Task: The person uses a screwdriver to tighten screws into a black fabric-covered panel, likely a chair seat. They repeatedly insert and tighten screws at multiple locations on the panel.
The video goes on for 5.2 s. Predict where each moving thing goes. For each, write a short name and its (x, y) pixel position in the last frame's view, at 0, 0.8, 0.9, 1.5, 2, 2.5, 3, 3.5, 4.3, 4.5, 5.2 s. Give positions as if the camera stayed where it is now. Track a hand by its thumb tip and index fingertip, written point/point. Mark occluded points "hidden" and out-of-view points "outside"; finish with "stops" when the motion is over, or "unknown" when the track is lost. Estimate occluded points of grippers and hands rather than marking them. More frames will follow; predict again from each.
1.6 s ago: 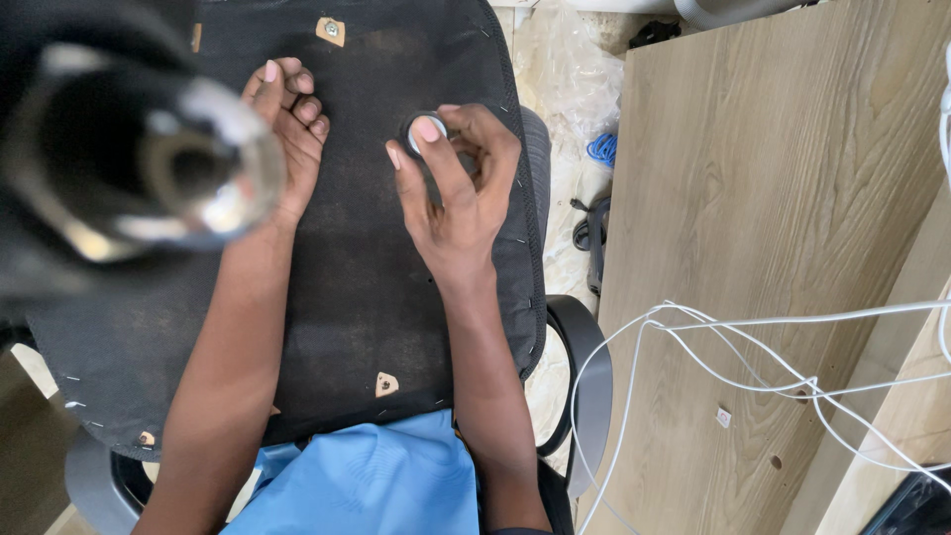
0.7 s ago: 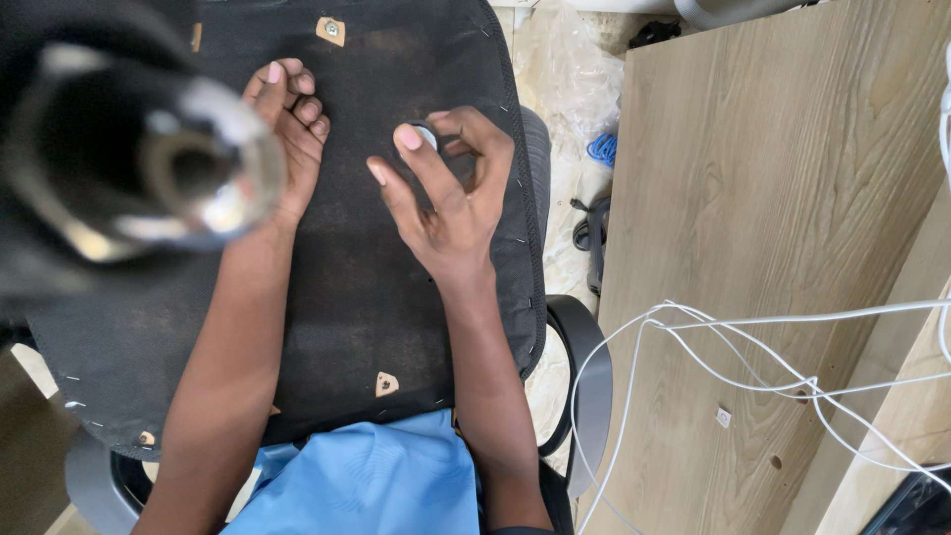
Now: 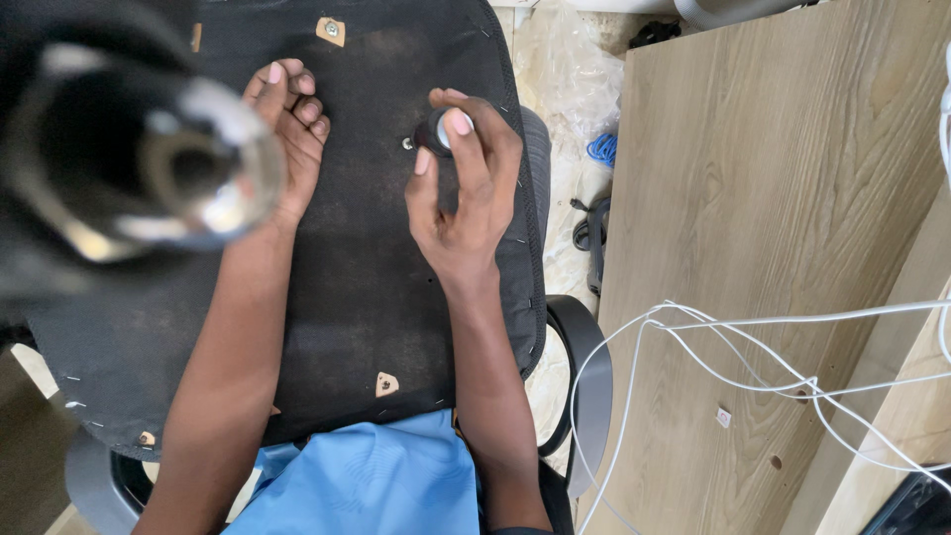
black and red screwdriver: (444, 131) (454, 138) (480, 152) (484, 166) (479, 170) stops
left hand: (272, 68)/(292, 71) (300, 79)/(316, 83) (330, 90)/(343, 85) (427, 157)/(412, 134) (436, 160)/(409, 132) stops
right hand: (418, 145)/(450, 118) (432, 151)/(478, 130) (490, 159)/(558, 138) (495, 104)/(514, 64) (479, 108)/(496, 66) (477, 114)/(495, 72) stops

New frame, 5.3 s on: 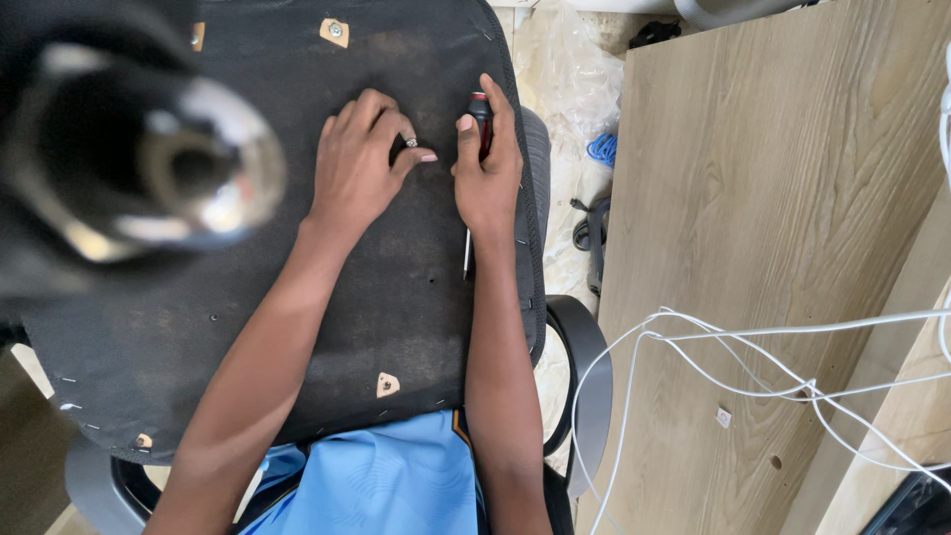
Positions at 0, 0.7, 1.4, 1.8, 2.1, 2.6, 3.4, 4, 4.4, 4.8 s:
black and red screwdriver: (475, 175) (475, 177) (474, 178) (478, 180) (484, 181) (501, 190) (502, 188) (501, 186) (472, 173) (429, 155)
silver screw: (412, 143) (412, 144) (410, 144) (417, 144) (423, 146) (445, 152) (446, 151) (443, 147) (409, 140) (362, 133)
black fabric-covered chair seat: (293, 210) (293, 210) (293, 210) (297, 210) (303, 209) (322, 207) (321, 206) (319, 206) (290, 208) (254, 214)
left hand: (430, 161)/(407, 135) (432, 162)/(410, 138) (421, 154)/(408, 140) (428, 159)/(409, 142) (436, 160)/(416, 140) (451, 168)/(441, 144) (454, 162)/(446, 147) (452, 161)/(445, 143) (425, 153)/(411, 136) (368, 141)/(366, 124)
right hand: (466, 118)/(486, 77) (466, 120)/(485, 77) (464, 120)/(483, 78) (471, 122)/(489, 80) (476, 124)/(496, 83) (495, 130)/(519, 94) (496, 129)/(520, 92) (496, 129)/(519, 89) (462, 115)/(480, 72) (408, 103)/(422, 53)

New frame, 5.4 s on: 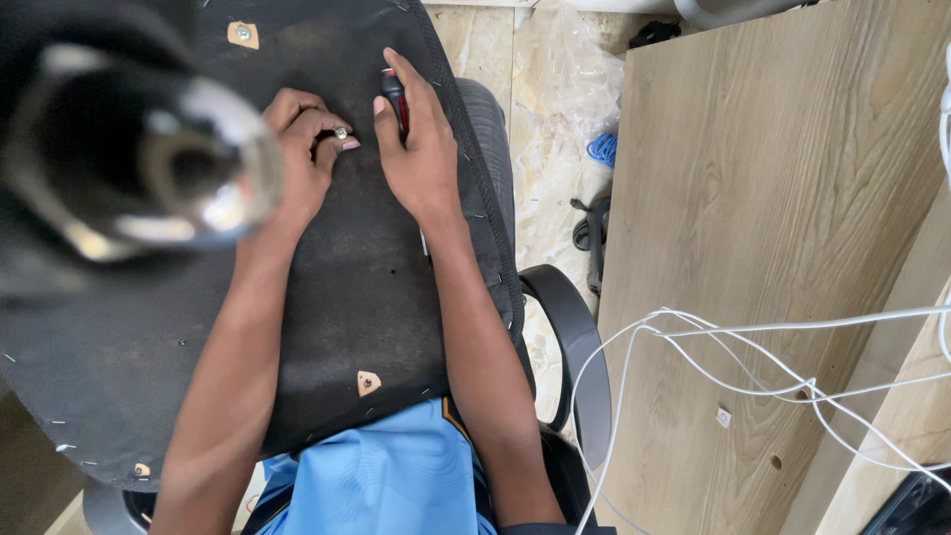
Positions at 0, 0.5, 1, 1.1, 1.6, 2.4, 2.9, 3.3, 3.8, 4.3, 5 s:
black and red screwdriver: (407, 155) (430, 161) (444, 165) (445, 165) (452, 236) hidden hidden hidden hidden hidden hidden
silver screw: (342, 132) (369, 134) (385, 139) (386, 139) (393, 141) (399, 140) stops
black fabric-covered chair seat: (238, 220) (259, 215) (271, 212) (271, 212) (277, 212) stops
left hand: (347, 141)/(340, 127) (375, 145)/(363, 130) (394, 154)/(383, 136) (395, 159)/(389, 136) (386, 131)/(392, 112) (382, 116)/(391, 107) (384, 117)/(391, 106) (384, 135)/(399, 114) (413, 150)/(396, 138) (415, 157)/(400, 136) (404, 150)/(401, 139)
right hand: (379, 101)/(391, 48) (410, 106)/(423, 56) (426, 110)/(443, 64) (426, 110)/(442, 64) (423, 134)/(422, 121) (390, 144)/(401, 129) (389, 148)/(411, 123) (401, 150)/(392, 127) (436, 152)/(425, 115) stops

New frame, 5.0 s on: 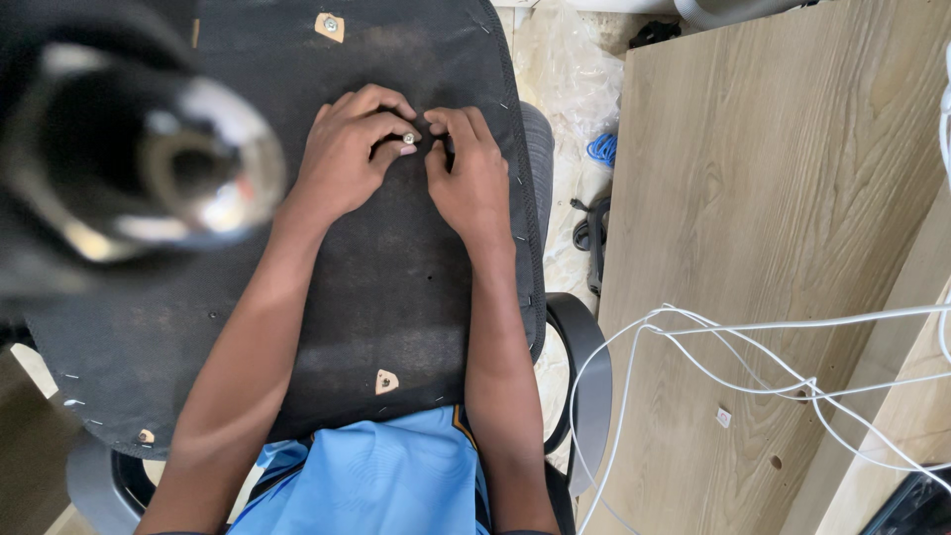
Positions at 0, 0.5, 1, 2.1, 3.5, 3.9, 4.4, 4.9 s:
black and red screwdriver: hidden hidden hidden hidden (514, 208) (516, 174) (550, 167) (601, 217)
silver screw: (409, 138) (411, 137) (428, 142) (455, 149) (425, 101) (244, 38) (354, 109) (498, 170)
black fabric-covered chair seat: (290, 207) (292, 206) (307, 204) (330, 206) (346, 208) (384, 214) (390, 217) (382, 214)
left hand: (412, 147)/(409, 137) (413, 152)/(415, 135) (427, 150)/(431, 136) (460, 159)/(448, 146) (440, 116)/(440, 79) (263, 33)/(273, 28) (383, 99)/(371, 99) (505, 161)/(525, 146)
right hand: (441, 147)/(431, 116) (439, 142)/(433, 118) (453, 145)/(452, 123) (477, 150)/(475, 131) (538, 159)/(560, 122) (593, 170)/(611, 151) (592, 186)/(653, 184) (644, 231)/(701, 235)

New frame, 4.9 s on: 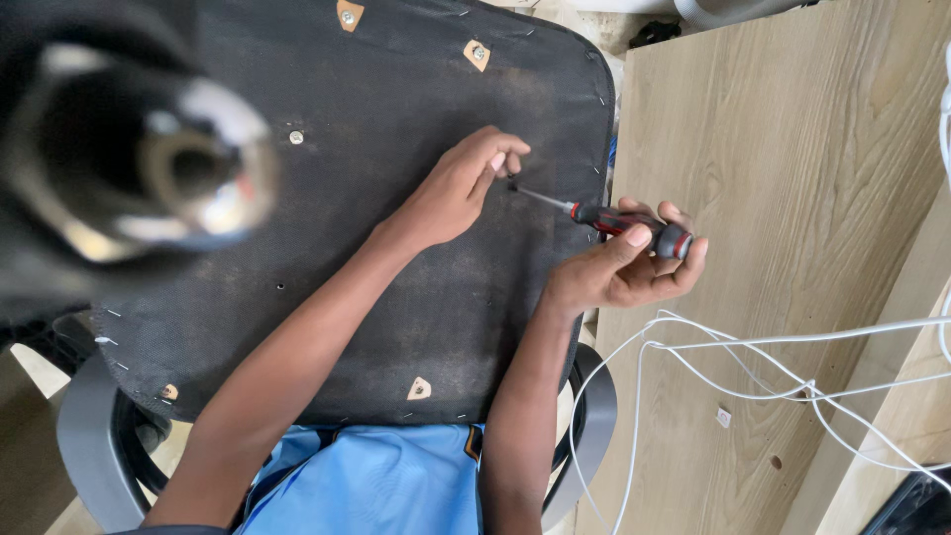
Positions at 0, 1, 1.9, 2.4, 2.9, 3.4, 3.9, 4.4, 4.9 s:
silver screw: (502, 169) hidden (450, 138) (443, 146) (448, 144) (436, 144) (415, 133) (408, 132) (421, 134)
black fabric-covered chair seat: (388, 210) (327, 196) (322, 195) (322, 195) (322, 195) (314, 197) (295, 196) stops
left hand: (509, 160)/(530, 146) (453, 141)/(462, 64) (440, 141)/(455, 98) (435, 152)/(448, 89) (432, 146)/(450, 96) (426, 142)/(442, 90) (409, 147)/(406, 62) (409, 142)/(419, 82) (405, 136)/(418, 89)
right hand: (646, 233)/(701, 238) (471, 155)/(458, 126) (432, 144)/(459, 132) (445, 145)/(453, 133) (447, 146)/(452, 132) (447, 150)/(436, 118) (414, 137)/(424, 126) (433, 149)/(410, 120) (418, 142)/(417, 112)

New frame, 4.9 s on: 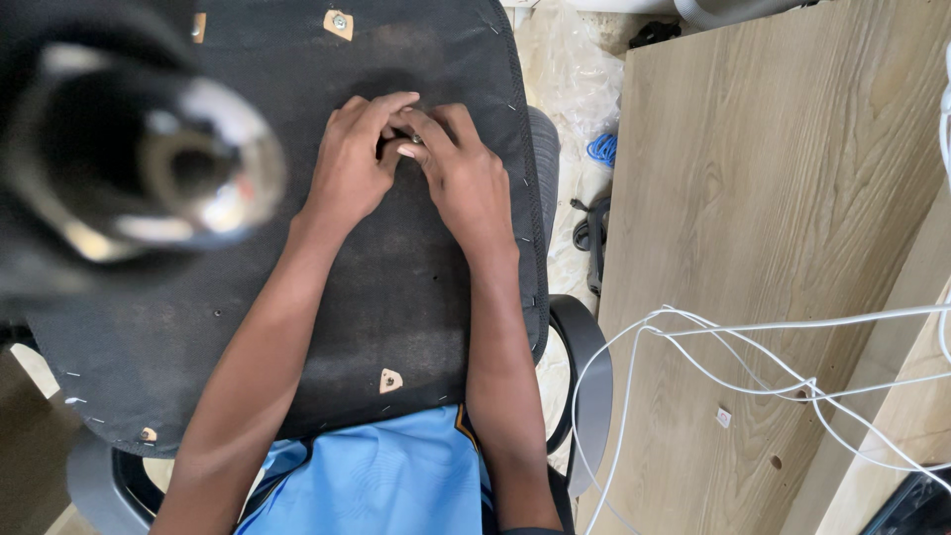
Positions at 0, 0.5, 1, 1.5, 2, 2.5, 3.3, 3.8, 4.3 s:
left hand: (401, 140)/(411, 94) (399, 162)/(418, 93) (378, 143)/(402, 86) (380, 141)/(403, 89) (375, 136)/(398, 85) stops
right hand: (413, 147)/(410, 116) (408, 140)/(424, 131) (402, 142)/(413, 119) (401, 144)/(419, 123) (400, 140)/(422, 131) (400, 140)/(421, 130) stops

